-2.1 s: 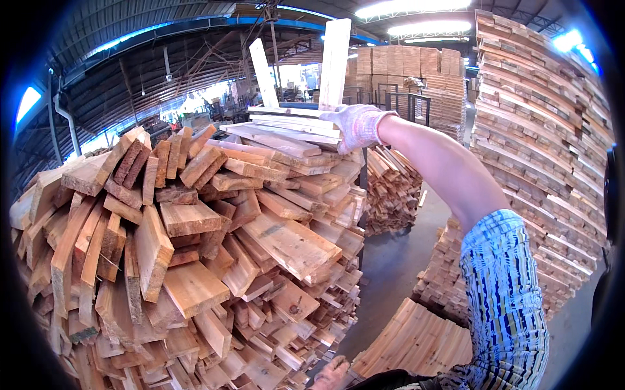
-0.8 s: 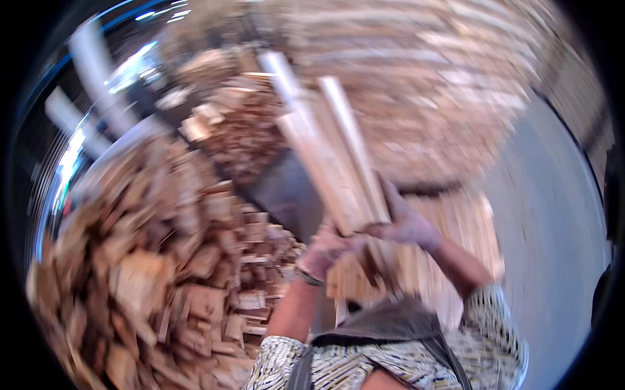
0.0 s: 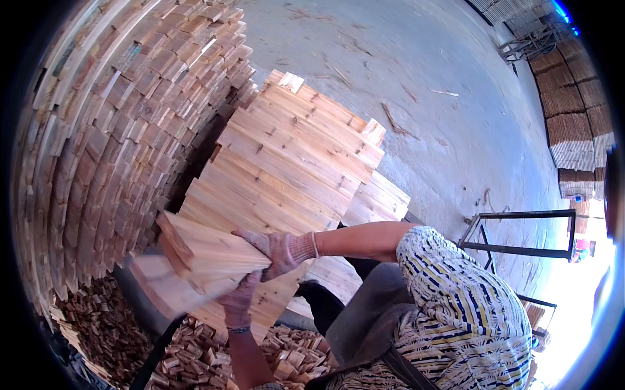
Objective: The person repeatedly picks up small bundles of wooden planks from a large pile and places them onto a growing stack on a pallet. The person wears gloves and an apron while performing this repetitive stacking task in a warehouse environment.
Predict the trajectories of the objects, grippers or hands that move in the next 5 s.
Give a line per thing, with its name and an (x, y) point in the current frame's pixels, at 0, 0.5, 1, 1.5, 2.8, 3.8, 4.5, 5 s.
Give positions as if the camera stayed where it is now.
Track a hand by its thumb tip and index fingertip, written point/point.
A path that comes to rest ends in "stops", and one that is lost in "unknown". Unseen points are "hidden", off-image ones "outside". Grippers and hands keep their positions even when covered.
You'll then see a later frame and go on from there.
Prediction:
bundle of wooden planks: (210, 268) (267, 223) (265, 230) (261, 230) (267, 309) (260, 341) (295, 305) (299, 295)
knotty wooden plank: hidden hidden (297, 203) (290, 195) (370, 200) (370, 186) (409, 152) (344, 128)
left hand: (256, 275)/(235, 259) (251, 238)/(252, 233) (267, 224)/(246, 237) (263, 223)/(264, 223) (269, 308)/(269, 300) (238, 351)/(243, 342) (276, 315)/(281, 303) (285, 300)/(284, 293)
right hand: (258, 278)/(236, 233) (284, 220)/(284, 191) (319, 106)/(326, 86) (301, 212)/(293, 181) (367, 180)/(360, 183) (365, 166)/(355, 170) (399, 133)/(398, 140) (342, 173)/(337, 136)

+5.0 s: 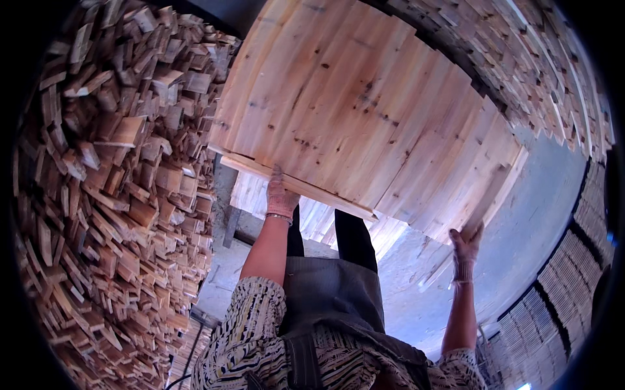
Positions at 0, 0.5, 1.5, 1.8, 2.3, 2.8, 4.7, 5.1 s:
bundle of wooden planks: (290, 184) (235, 175) (367, 25) (371, 20) (387, 29) (389, 33) (312, 163) (317, 168)
knotty wooden plank: (474, 219) (431, 181) (435, 188) (434, 188) (487, 127) (486, 125) (495, 123) (495, 123)
pale wooden plank: hidden hidden hidden hidden (470, 191) (470, 191) (436, 226) (433, 219)
left hand: (281, 169)/(284, 163) (242, 179)/(247, 170) (365, 45)/(378, 27) (361, 31)/(372, 18) (348, 36)/(365, 12) (339, 38)/(359, 11) (302, 167)/(322, 148) (292, 174)/(316, 144)
right hand: (451, 230)/(476, 220) (426, 205)/(450, 183) (429, 212)/(453, 191) (431, 211)/(453, 191) (487, 132)/(491, 111) (488, 119)/(484, 104) (439, 240)/(450, 219) (425, 212)/(425, 203)

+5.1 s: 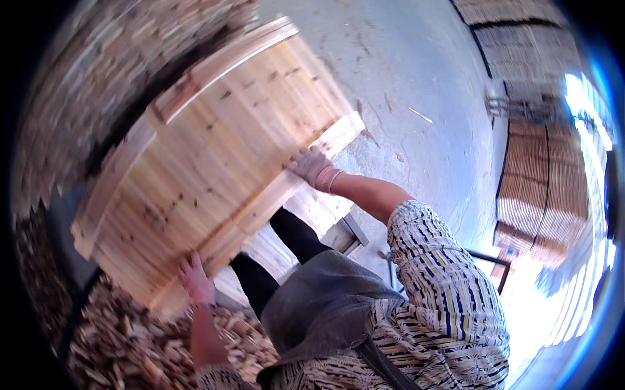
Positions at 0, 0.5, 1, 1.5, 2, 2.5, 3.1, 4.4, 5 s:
bundle of wooden planks: (200, 273) (199, 269) (194, 276) (194, 276) (196, 273) (189, 273) outside hidden hidden
wooden plank: (112, 185) (112, 185) (112, 185) (92, 208) (68, 258) outside stops
left hand: (211, 277)/(193, 252) (209, 278)/(192, 254) (211, 271)/(200, 253) (214, 261)/(207, 245) (218, 254)/(214, 238) (213, 257)/(194, 239) outside unknown
right hand: (298, 169)/(288, 165) (312, 157)/(302, 152) (235, 157)/(224, 148) (126, 173)/(113, 161) (132, 164)/(117, 156) (152, 229)/(131, 215) (208, 264)/(185, 239) unknown

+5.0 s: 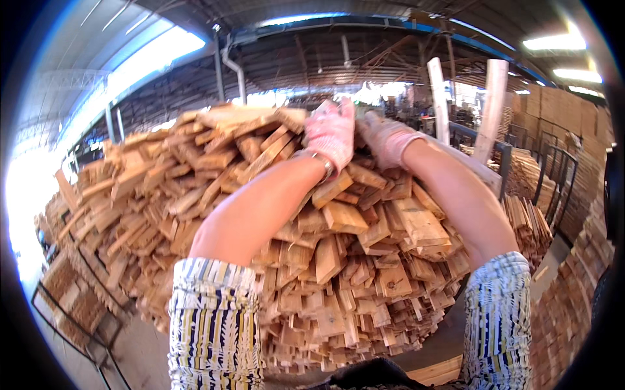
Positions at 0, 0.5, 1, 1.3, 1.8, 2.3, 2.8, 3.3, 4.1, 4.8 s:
thick bundle of wooden planks: (353, 136) (373, 156) (389, 186) (379, 185) (386, 194) (405, 272) (471, 340) outside outside outside
left hand: (347, 133)/(345, 102) (339, 150)/(316, 97) (286, 168)/(351, 160) (295, 173)/(345, 161) (295, 166)/(349, 160) (353, 229)/(375, 211) (407, 375)/(420, 359) outside outside outside
right hand: (390, 160)/(364, 120) (440, 188)/(400, 137) (492, 217)/(477, 133) (442, 156)/(409, 173) (422, 156)/(400, 165) (453, 271)/(435, 245) (493, 384)/(495, 349) unknown

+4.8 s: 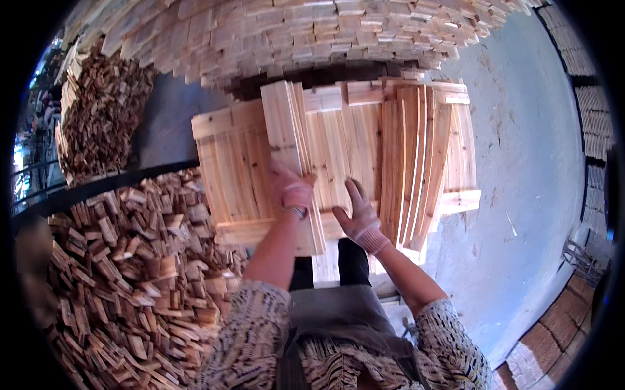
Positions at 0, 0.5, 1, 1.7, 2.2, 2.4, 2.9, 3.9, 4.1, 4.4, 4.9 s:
thick bundle of wooden planks: (293, 166) (261, 163) (226, 171) (197, 181) (209, 168) (225, 164) (241, 159) (264, 165) stops
small bundle of wooden planks: (415, 166) (415, 166) (415, 166) (415, 166) (415, 166) (415, 166) (415, 166) (421, 155) (417, 155) (427, 167) (427, 167)
left hand: (312, 174)/(272, 164) (274, 182)/(236, 175) (234, 184)/(209, 183) (221, 188)/(209, 184) (216, 163)/(206, 159) (218, 162)/(204, 157) (209, 160)/(206, 159) (255, 179)/(220, 174) (256, 179)/(221, 173) unknown
right hand: (339, 210)/(353, 182) (288, 179)/(315, 151) (273, 180)/(292, 154) (254, 186)/(268, 163) (272, 190)/(272, 164) (298, 181)/(304, 161) (275, 187)/(294, 166) (400, 184)/(417, 161) (392, 190)/(417, 165) (321, 195)/(340, 167) (327, 168)/(348, 151)

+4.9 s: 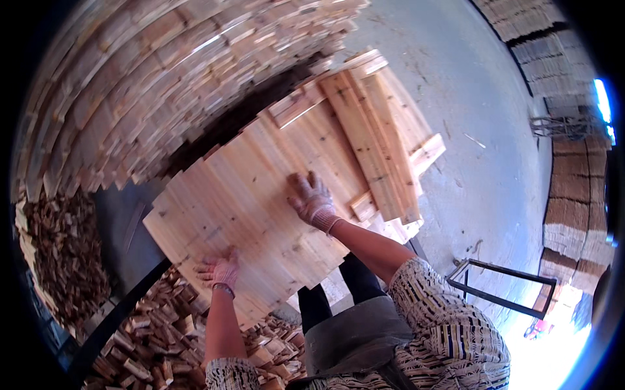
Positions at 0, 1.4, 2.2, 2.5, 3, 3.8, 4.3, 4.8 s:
small bundle of wooden planks: (376, 144) (376, 144) (363, 144) (367, 130) hidden hidden hidden hidden
left hand: (233, 247)/(199, 258) (226, 255)/(193, 263) (228, 257)/(194, 266) (235, 247)/(206, 253) (269, 269)/(247, 263) (274, 362)/(258, 349) outside unknown
right hand: (292, 199)/(302, 172) (339, 169)/(346, 143) (361, 147)/(362, 123) (364, 128)/(368, 107) (342, 227)/(331, 212) unknown

